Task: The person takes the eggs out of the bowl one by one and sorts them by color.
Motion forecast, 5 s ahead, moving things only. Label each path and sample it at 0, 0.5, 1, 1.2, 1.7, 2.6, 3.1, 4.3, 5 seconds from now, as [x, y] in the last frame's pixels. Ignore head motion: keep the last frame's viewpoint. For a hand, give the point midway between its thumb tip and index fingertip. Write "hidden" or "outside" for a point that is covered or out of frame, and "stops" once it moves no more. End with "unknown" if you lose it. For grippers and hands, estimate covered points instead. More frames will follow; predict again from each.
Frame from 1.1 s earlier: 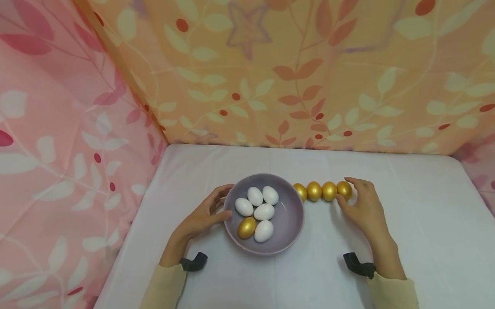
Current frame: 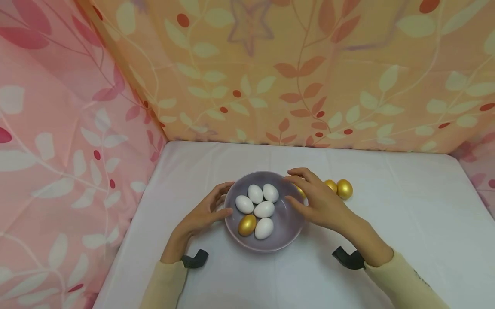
golden egg: [247, 225] [247, 225] [247, 225] [247, 225] [245, 228] [248, 223] [263, 203] [331, 179] [350, 175]
right hand: [284, 191] [255, 202] [244, 215] [240, 219] [242, 231] [246, 227] [260, 208] [332, 183] [350, 175]

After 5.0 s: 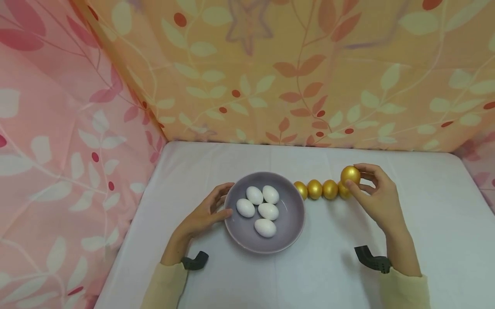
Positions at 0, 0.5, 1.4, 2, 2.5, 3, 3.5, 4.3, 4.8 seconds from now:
golden egg: [350, 176] [358, 180] [363, 186] stops
right hand: [351, 176] [359, 178] [364, 183] [360, 185] [363, 182] [365, 181] [338, 175] [286, 177] [258, 184]

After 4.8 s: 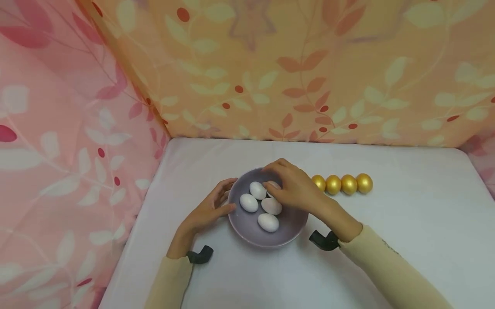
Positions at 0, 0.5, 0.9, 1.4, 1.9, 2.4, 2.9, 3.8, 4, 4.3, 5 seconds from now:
white egg: [258, 191] [258, 191] [256, 189] [252, 192] [252, 193] [255, 191] [276, 188] [324, 204] [323, 211] [318, 219] [316, 223]
right hand: [261, 180] [251, 184] [248, 191] [248, 195] [248, 195] [251, 193] [272, 190] [322, 206] [321, 211] [316, 219] [312, 223]

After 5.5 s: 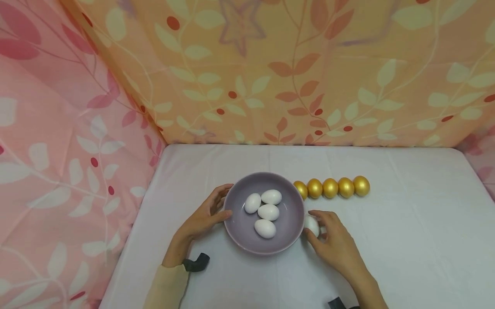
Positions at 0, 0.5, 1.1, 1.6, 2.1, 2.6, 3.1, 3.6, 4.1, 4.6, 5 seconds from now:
white egg: [271, 197] [271, 197] [271, 197] [271, 197] [271, 197] [268, 196] [267, 198] [268, 198] [285, 194] [326, 203] [338, 213]
right hand: [308, 223] [313, 213] [316, 210] [304, 203] [277, 195] [266, 196] [267, 201] [268, 202] [283, 198] [323, 204] [336, 212]

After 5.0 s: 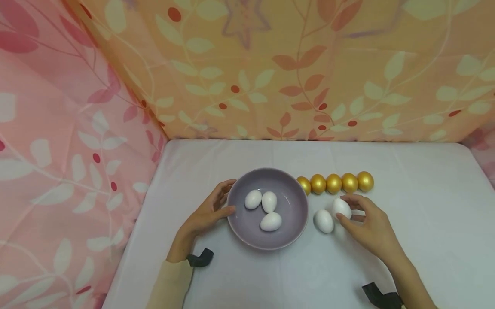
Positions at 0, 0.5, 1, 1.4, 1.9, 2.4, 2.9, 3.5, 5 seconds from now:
white egg: [342, 209] [340, 216] [337, 219] [336, 219] stops
right hand: [340, 209] [337, 215] [334, 218] [334, 217] [332, 215] [332, 212] [327, 200] [295, 195] [260, 202]

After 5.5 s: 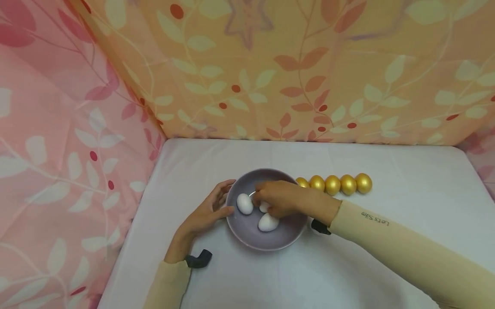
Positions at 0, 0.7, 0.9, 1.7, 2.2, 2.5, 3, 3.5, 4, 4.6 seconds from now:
white egg: [265, 206] [265, 206] [265, 203] [274, 196] [291, 189] [305, 189] [329, 198] [348, 205] [352, 212] [350, 216]
right hand: [264, 210] [264, 210] [263, 208] [270, 198] [288, 190] [303, 190] [328, 197] [347, 203] [351, 210] [349, 213]

